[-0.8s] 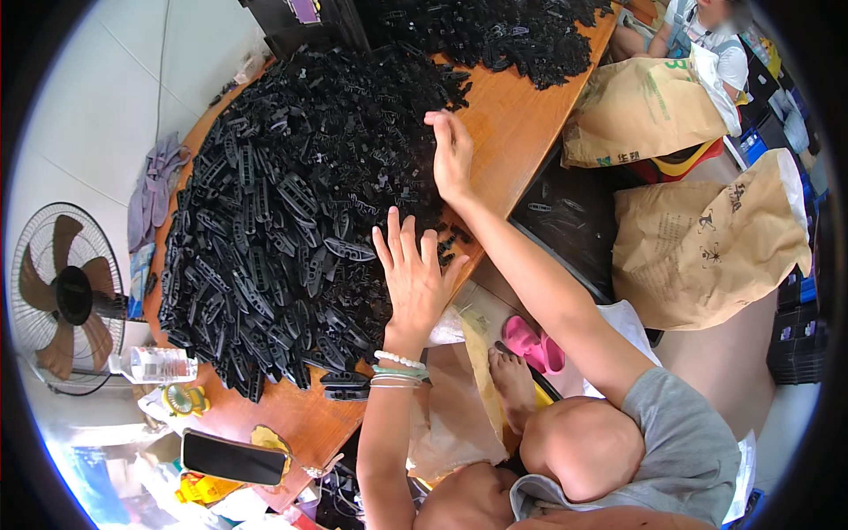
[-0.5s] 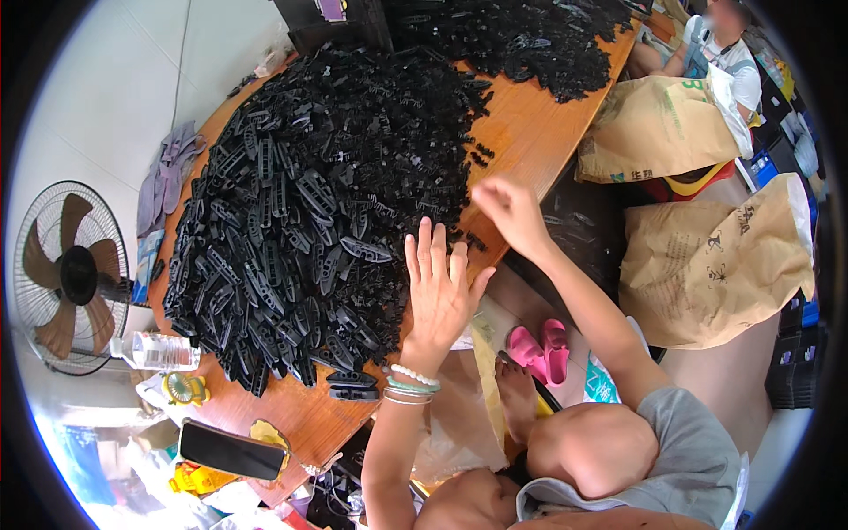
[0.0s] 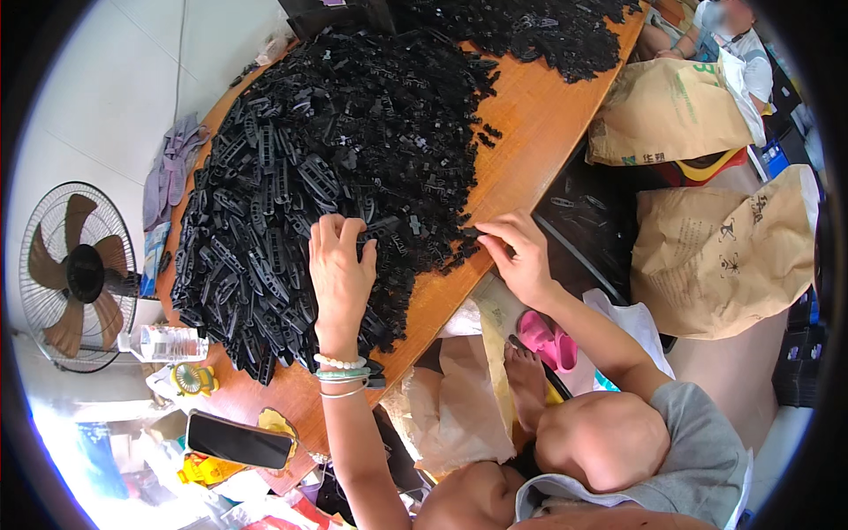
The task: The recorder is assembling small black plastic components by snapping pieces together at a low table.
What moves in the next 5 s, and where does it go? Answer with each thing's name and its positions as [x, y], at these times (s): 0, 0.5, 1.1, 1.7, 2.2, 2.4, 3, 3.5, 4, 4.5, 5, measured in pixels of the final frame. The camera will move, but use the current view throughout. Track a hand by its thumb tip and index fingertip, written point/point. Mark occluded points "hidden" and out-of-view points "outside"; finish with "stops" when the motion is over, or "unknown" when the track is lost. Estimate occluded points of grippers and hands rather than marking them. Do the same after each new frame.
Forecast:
black oval plastic shell: [370, 229] [357, 312] [396, 363] [390, 386] [415, 405] hidden hidden hidden hidden hidden hidden
black oval plastic shell: [375, 382] [375, 382] [375, 382] [375, 382] [375, 382] [367, 379] [366, 387] [382, 400] [416, 397] hidden hidden
black oval plastic shell: [374, 367] [374, 367] [374, 367] [374, 367] [374, 367] [374, 367] [374, 367] [374, 367] [374, 367] [373, 370] [389, 390]
small black plastic clip: [472, 235] [438, 277] [403, 352] [400, 373] hidden hidden hidden hidden hidden hidden hidden
small black plastic clip: hidden hidden hidden hidden hidden [390, 338] [396, 343] [391, 390] hidden hidden hidden
left hand: [365, 246]/[359, 226] [337, 329]/[339, 320] [416, 378]/[396, 374] [406, 389]/[391, 375] [408, 412]/[397, 386] [372, 392]/[361, 377] [366, 398]/[351, 388] [396, 402]/[384, 387] [414, 404]/[406, 387] [384, 391]/[372, 383] [392, 398]/[376, 388]
right hand: [483, 239]/[484, 228] [455, 278]/[457, 267] [412, 347]/[404, 340] [415, 378]/[407, 368] [433, 396]/[421, 380] [405, 345]/[392, 337] [415, 341]/[399, 333] [402, 390]/[395, 384] [431, 394]/[421, 378] [407, 352]/[398, 349] [404, 375]/[396, 370]

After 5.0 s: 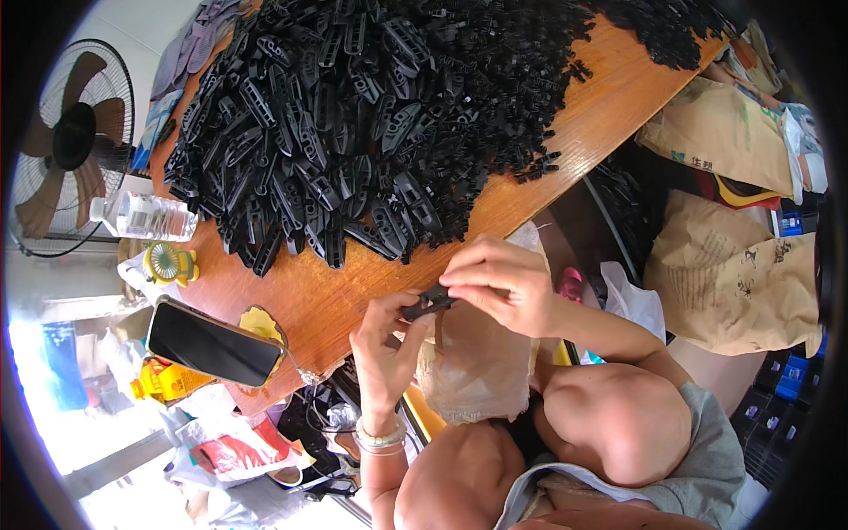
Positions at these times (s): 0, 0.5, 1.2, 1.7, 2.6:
black oval plastic shell: [370, 240] [370, 240] [376, 257] [368, 276] [421, 305]
small black plastic clip: hidden hidden hidden [431, 219] [433, 291]
left hand: [421, 316]/[405, 299] [439, 317]/[424, 303] [372, 266]/[368, 254] [362, 288]/[343, 274] [438, 306]/[398, 292]
right hand: [454, 286]/[452, 276] [463, 320]/[454, 305] [396, 208]/[400, 198] [444, 207]/[426, 205] [439, 280]/[440, 279]

